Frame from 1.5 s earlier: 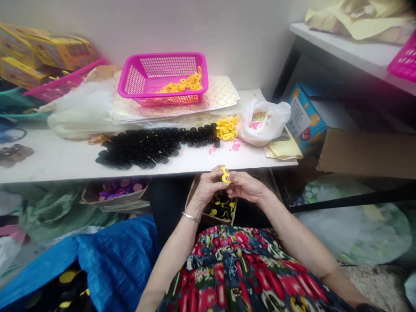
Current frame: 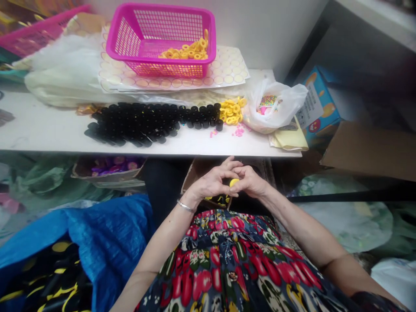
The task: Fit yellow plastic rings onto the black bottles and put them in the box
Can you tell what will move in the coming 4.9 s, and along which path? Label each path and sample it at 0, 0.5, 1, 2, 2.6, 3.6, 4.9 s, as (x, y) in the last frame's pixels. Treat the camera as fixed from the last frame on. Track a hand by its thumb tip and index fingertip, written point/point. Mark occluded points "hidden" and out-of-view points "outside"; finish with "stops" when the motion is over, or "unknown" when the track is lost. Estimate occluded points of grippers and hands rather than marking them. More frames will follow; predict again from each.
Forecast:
small black bottle: hidden hidden (195, 122) (218, 140) stops
left hand: (238, 197)/(244, 184) (199, 144)/(197, 138) (200, 124)/(197, 128) (224, 144)/(218, 141) (221, 145)/(218, 146) (223, 145)/(219, 145) (217, 132)/(218, 137)
right hand: (231, 190)/(227, 180) (212, 191)/(206, 189) (208, 186)/(206, 186) (238, 134)/(236, 137) (221, 137)/(220, 142) (236, 121)/(232, 123) (216, 143)/(219, 142)

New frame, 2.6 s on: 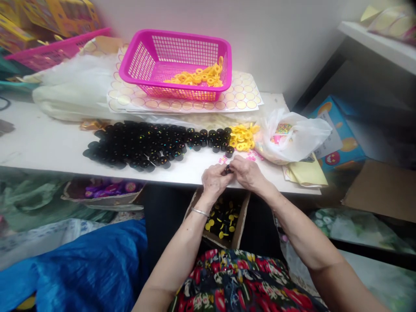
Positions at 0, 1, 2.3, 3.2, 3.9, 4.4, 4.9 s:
yellow plastic ring: hidden hidden (231, 168) (232, 171) (232, 170) (242, 188) (235, 195)
left hand: (232, 174)/(228, 174) (235, 175)/(229, 173) (230, 162)/(230, 165) (232, 162)/(231, 168) (240, 179)/(236, 169) (250, 196)/(251, 186) (244, 204)/(242, 196)
right hand: (234, 167)/(231, 172) (249, 147)/(244, 148) (228, 173)/(230, 171) (231, 161)/(231, 166) (240, 158)/(235, 167) (243, 193)/(236, 184) (232, 198)/(227, 194)

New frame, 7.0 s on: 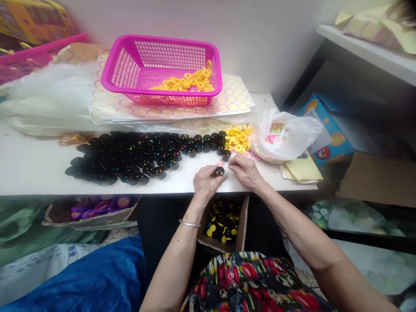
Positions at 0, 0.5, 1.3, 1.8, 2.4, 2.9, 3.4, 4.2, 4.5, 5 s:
small black bottle: (219, 172) (218, 172) (219, 172) (219, 173) (219, 174) (221, 175) (221, 178) stops
left hand: (225, 177)/(221, 171) (221, 176)/(221, 172) (224, 177)/(221, 171) (226, 180)/(221, 171) (219, 182)/(219, 167) (206, 174)/(208, 173) (222, 168)/(221, 176) (221, 166)/(218, 174) (220, 167)/(218, 175) (223, 168)/(222, 173)
right hand: (232, 166)/(231, 169) (220, 169)/(220, 175) (239, 154)/(235, 155) (241, 150)/(240, 150) (241, 153)/(242, 152) (221, 175)/(221, 173) (221, 169)/(221, 171) stops

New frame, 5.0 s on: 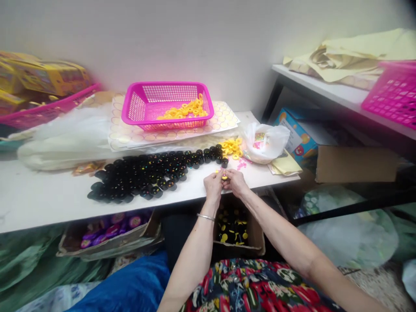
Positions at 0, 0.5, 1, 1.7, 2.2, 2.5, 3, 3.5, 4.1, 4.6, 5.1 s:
yellow plastic ring: (224, 178) (239, 193) (250, 204) hidden hidden hidden hidden hidden hidden hidden hidden
small black bottle: hidden hidden hidden (224, 162) (224, 162) (223, 159) (225, 177) stops
left hand: (224, 170)/(223, 175) (245, 202)/(241, 189) (255, 214)/(255, 204) (217, 188)/(213, 186) (223, 165)/(219, 163) (229, 162)/(223, 164) (228, 181)/(226, 176) (233, 182)/(228, 176) stops
right hand: (223, 171)/(223, 173) (238, 178)/(236, 187) (254, 212)/(241, 203) unknown

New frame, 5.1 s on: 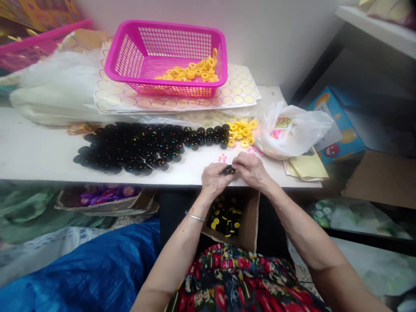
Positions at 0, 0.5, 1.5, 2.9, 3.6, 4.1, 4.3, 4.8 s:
yellow plastic ring: hidden hidden (234, 140) (230, 168) (230, 170) (230, 170) (229, 173) (242, 201)
left hand: (233, 176)/(231, 169) (230, 175)/(231, 170) (234, 177)/(229, 167) (227, 164)/(227, 169) (228, 163)/(228, 171) (230, 164)/(229, 171) (239, 180)/(233, 173) (245, 215)/(247, 197)
right hand: (235, 165)/(233, 169) (231, 171)/(229, 173) (235, 139)/(237, 144) (230, 173)/(230, 170) (229, 162)/(229, 167) (230, 161)/(231, 168) (232, 167)/(234, 171) (245, 184)/(233, 195)

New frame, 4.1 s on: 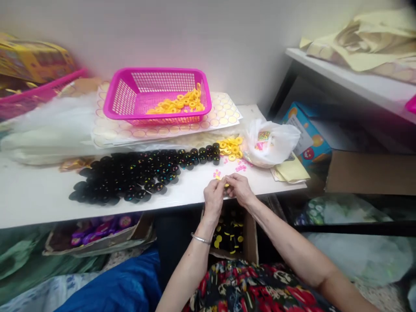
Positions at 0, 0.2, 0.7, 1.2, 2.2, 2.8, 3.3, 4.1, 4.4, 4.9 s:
yellow plastic ring: (226, 184) (225, 187) (240, 212) (248, 219) (246, 227) hidden hidden hidden hidden hidden
small black bottle: hidden hidden hidden hidden hidden hidden (212, 158) (207, 181) stops
left hand: (225, 178)/(225, 184) (235, 192)/(229, 186) (245, 225)/(244, 207) (250, 229)/(252, 217) (249, 235)/(250, 228) (186, 186)/(183, 184) (217, 162)/(212, 165) (210, 183)/(208, 181) (217, 184)/(212, 177) (213, 186)/(214, 180)
right hand: (225, 176)/(227, 181) (227, 181)/(229, 184) (240, 196)/(232, 207) (255, 214)/(234, 214) (247, 242)/(232, 223) unknown

